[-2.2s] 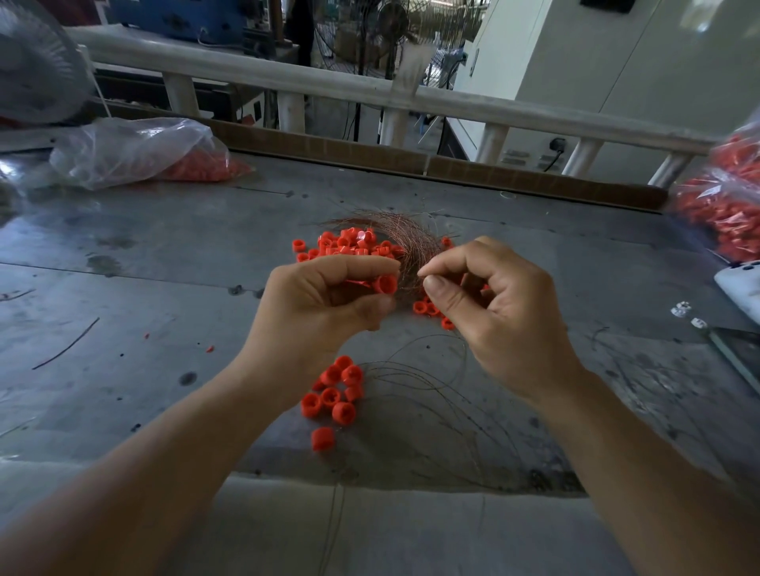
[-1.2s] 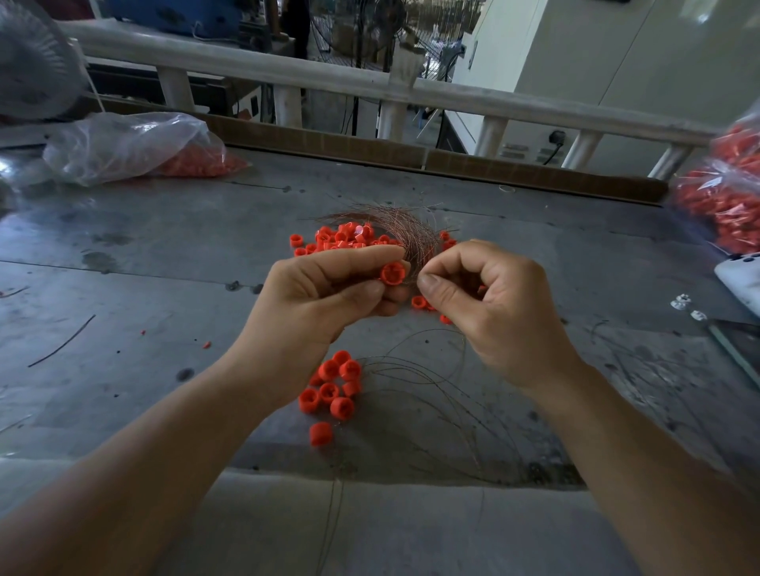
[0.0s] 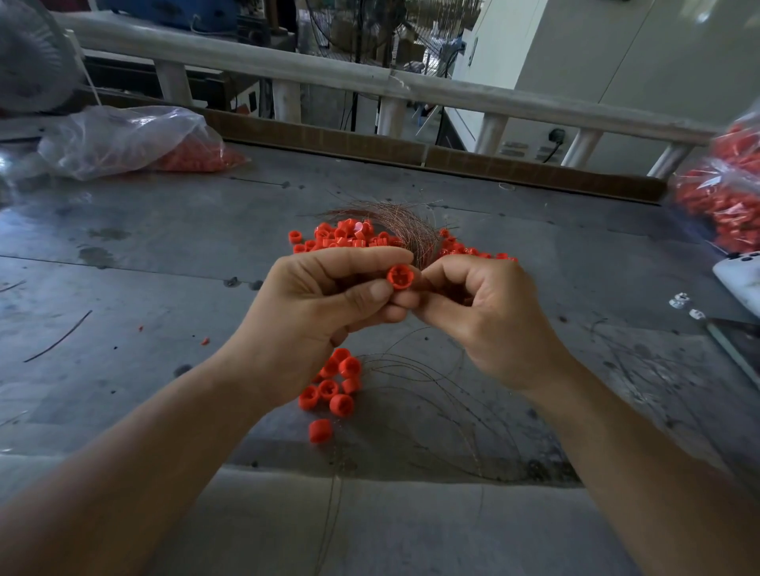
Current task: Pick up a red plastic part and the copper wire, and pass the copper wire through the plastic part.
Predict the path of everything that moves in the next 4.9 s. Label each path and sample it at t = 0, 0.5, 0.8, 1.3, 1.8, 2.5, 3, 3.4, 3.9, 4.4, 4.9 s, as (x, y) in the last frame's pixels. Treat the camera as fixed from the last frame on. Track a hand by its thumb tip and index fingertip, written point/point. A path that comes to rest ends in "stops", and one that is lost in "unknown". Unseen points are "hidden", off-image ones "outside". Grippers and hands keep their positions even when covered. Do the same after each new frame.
red plastic cap: (400, 277) (394, 273) (397, 274) (398, 273) (399, 274) (397, 275) (393, 274) (393, 275) (392, 278) (388, 280) (378, 287)
thin copper wire: (418, 285) (413, 278) (415, 274) (418, 271) (416, 272) (418, 287) (463, 334) (463, 339) (467, 337) (461, 335) (425, 328)
small red plastic insert: hidden hidden hidden hidden hidden hidden hidden hidden (470, 257) (430, 262) (398, 283)
left hand: (386, 297)/(419, 263) (384, 297)/(412, 259) (384, 301)/(415, 259) (391, 306)/(414, 256) (384, 294)/(413, 254) (387, 293)/(416, 272) (381, 292)/(414, 270) (381, 292)/(412, 269) (380, 295)/(412, 273) (378, 298)/(407, 276) (375, 302)/(394, 277)
right hand: (394, 298)/(396, 302) (409, 270)/(423, 284) (410, 269)/(424, 285) (419, 259)/(431, 282) (413, 268)/(427, 288) (402, 284)/(407, 296) (459, 290)/(453, 284) (461, 297)/(459, 298) (471, 250)/(455, 237) (438, 262)/(428, 264) (389, 287)/(381, 265)

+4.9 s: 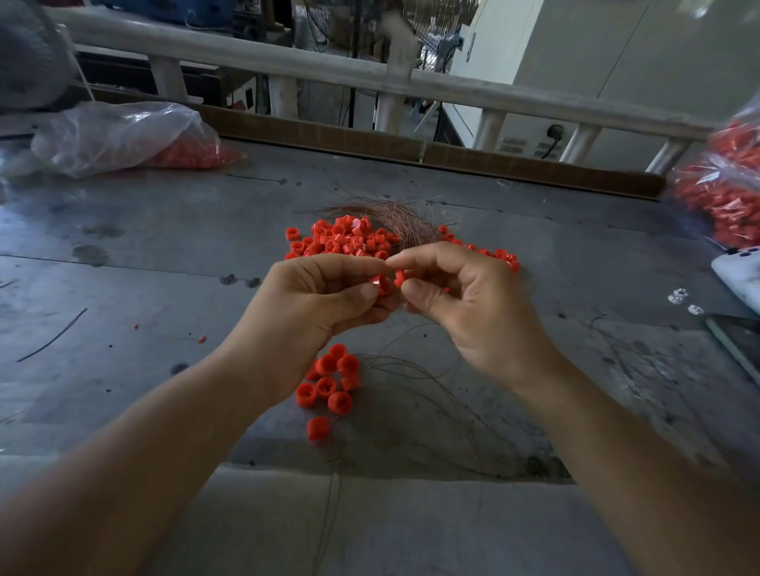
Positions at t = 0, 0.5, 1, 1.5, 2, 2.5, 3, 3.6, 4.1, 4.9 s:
red plastic cap: (380, 284) (384, 291) (387, 294) (394, 294) (399, 298) (399, 302) hidden hidden hidden (315, 369)
small red plastic insert: (400, 279) (393, 291) (394, 294) (398, 295) (405, 298) (402, 303) hidden hidden hidden hidden
left hand: (377, 299)/(396, 273) (383, 300)/(396, 280) (385, 307)/(398, 287) (390, 309)/(411, 290) (394, 312)/(413, 285) (420, 325)/(421, 249) (405, 309)/(432, 259) (440, 312)/(447, 264) (422, 314)/(428, 245) (367, 276)/(361, 270)
right hand: (390, 284)/(383, 261) (390, 295)/(385, 264) (390, 296)/(386, 268) (394, 300)/(392, 276) (394, 307)/(380, 261) (378, 302)/(380, 308) (395, 289)/(388, 316) (370, 313)/(385, 324) (373, 317)/(380, 321) (411, 301)/(420, 311)

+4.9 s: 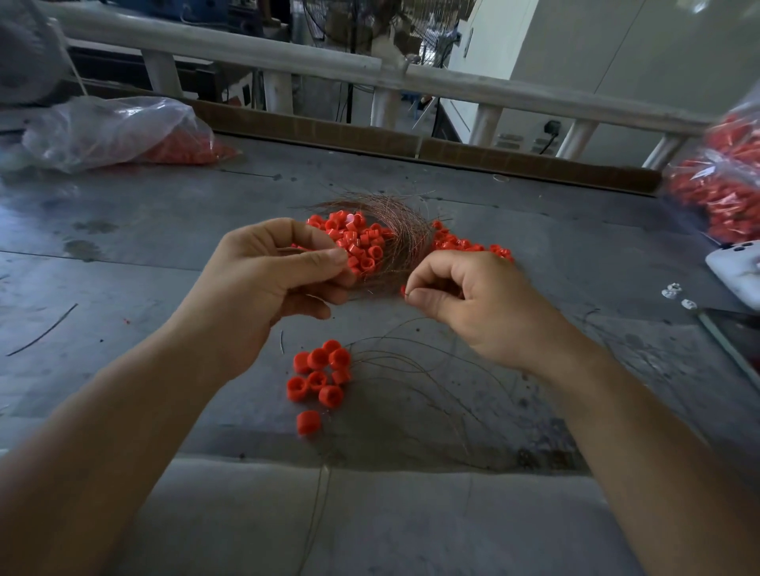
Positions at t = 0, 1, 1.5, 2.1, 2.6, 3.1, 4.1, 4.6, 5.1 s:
thin copper wire: hidden hidden hidden hidden hidden (438, 220) (399, 270) (405, 265) (402, 271)
left hand: (349, 267)/(343, 261) (321, 279)/(326, 251) (318, 276)/(326, 269) (321, 268)/(324, 267) (362, 270)/(365, 253) (356, 277)/(359, 219) (363, 295)/(384, 258) (356, 282)/(384, 246) (354, 282)/(385, 252)
right hand: (396, 294)/(403, 303) (415, 276)/(424, 290) (417, 273)/(420, 287) (418, 270)/(423, 283) (380, 296)/(369, 255) (443, 228)/(448, 219) (394, 267)/(402, 273) (403, 260)/(407, 275) (399, 265)/(406, 281)

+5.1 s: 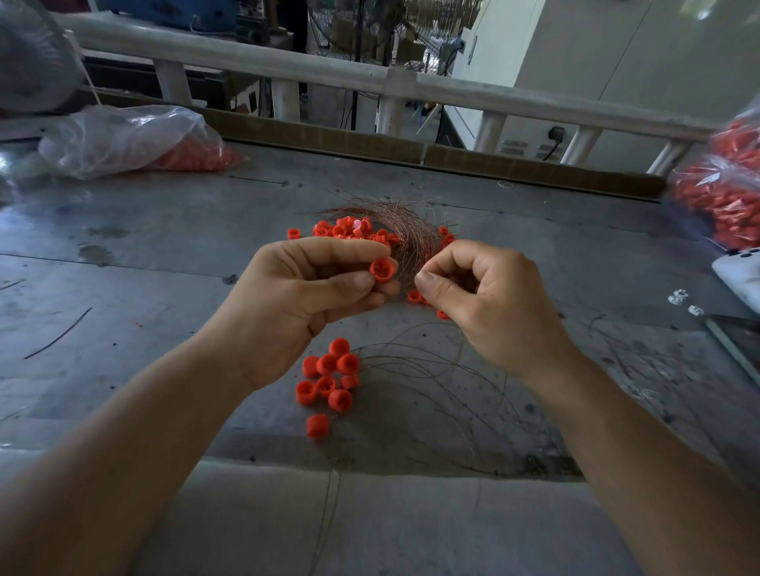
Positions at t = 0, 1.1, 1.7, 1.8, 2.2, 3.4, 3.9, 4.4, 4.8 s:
red plastic cap: (382, 268) (384, 278) (385, 284) (386, 285) (386, 290) (388, 300) (394, 304) (397, 310) (398, 312)
thin copper wire: (411, 279) (459, 334) (455, 335) (453, 335) (451, 338) (419, 352) (430, 357) (441, 387) (455, 413)
small red plastic insert: hidden hidden (452, 267) (441, 264) (427, 264) (394, 300) (398, 304) (400, 310) (400, 312)
left hand: (364, 290)/(395, 261) (373, 296)/(401, 276) (376, 301)/(404, 281) (377, 302)/(404, 282) (379, 306)/(407, 287) (389, 312)/(401, 294) (390, 316)/(413, 300) (411, 327)/(414, 261) (414, 327)/(416, 242)
right hand: (408, 273)/(415, 289) (451, 296)/(439, 283) (447, 267)/(451, 266) (437, 271)/(443, 268) (424, 272)/(416, 253) (386, 308)/(386, 281) (383, 315)/(385, 288) (381, 316)/(378, 305) (386, 317)/(378, 312)

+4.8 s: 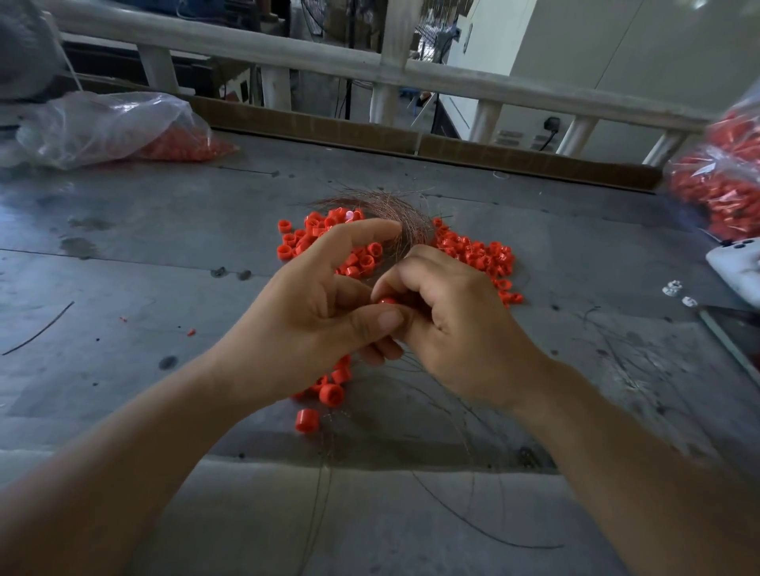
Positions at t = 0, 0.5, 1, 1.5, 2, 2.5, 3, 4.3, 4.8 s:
red plastic cap: (387, 303) (358, 280) (341, 309) (330, 327) stops
thin copper wire: (445, 406) (443, 374) (402, 305) (383, 336) (405, 340) hidden hidden hidden hidden
small red plastic insert: (389, 303) (360, 279) hidden hidden hidden hidden hidden hidden hidden
red plastic cap: hidden hidden hidden hidden (329, 282) (340, 285) (341, 279) (352, 254) (368, 258)
left hand: (403, 318)/(406, 231) (359, 257)/(378, 220) (359, 298)/(359, 282) (341, 296)/(344, 300) (329, 286)/(336, 257) (341, 284)/(348, 266) (345, 279)/(353, 260) (350, 273)/(373, 240) (355, 281)/(384, 253)
right hand: (376, 309)/(368, 304) (370, 302)/(355, 271) (392, 299)/(394, 304) (375, 338)/(377, 336) (389, 295)/(401, 301) (407, 285)/(406, 267) (403, 267)/(404, 249) (414, 251)/(402, 247) (405, 253)/(401, 255)

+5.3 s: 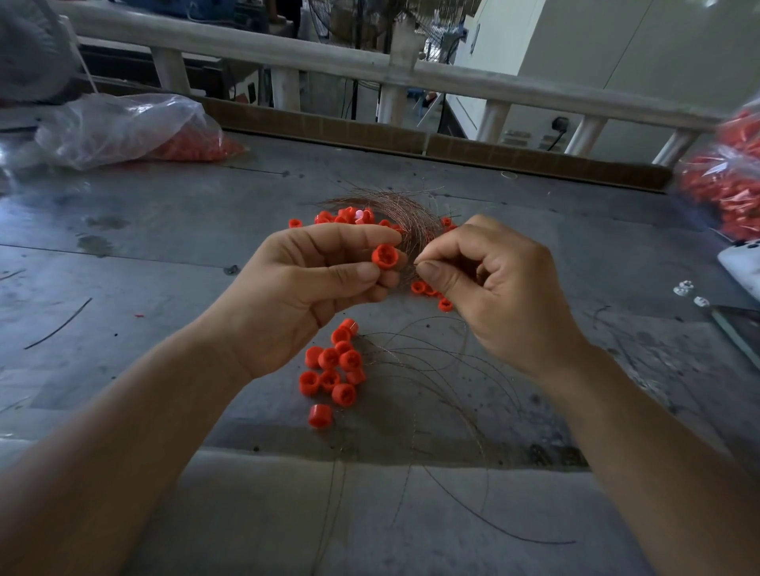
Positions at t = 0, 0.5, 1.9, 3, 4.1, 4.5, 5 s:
red plastic cap: (385, 255) (386, 257) (389, 262) (392, 272) (384, 274) (383, 279) (390, 284)
thin copper wire: (412, 264) (412, 264) (458, 321) (455, 322) (420, 311) (418, 341) (422, 345)
small red plastic insert: hidden hidden hidden (467, 246) (401, 271) (392, 277) (395, 284)
left hand: (369, 280)/(406, 248) (368, 278)/(406, 251) (375, 284)/(407, 258) (382, 290)/(414, 267) (381, 288)/(405, 268) (381, 292)/(398, 264) (387, 297)/(407, 278)
right hand: (417, 259)/(414, 263) (414, 262)/(415, 269) (478, 255)/(476, 258) (465, 240)/(450, 233) (388, 277)/(390, 254) (383, 291)/(384, 248) (386, 290)/(388, 253)

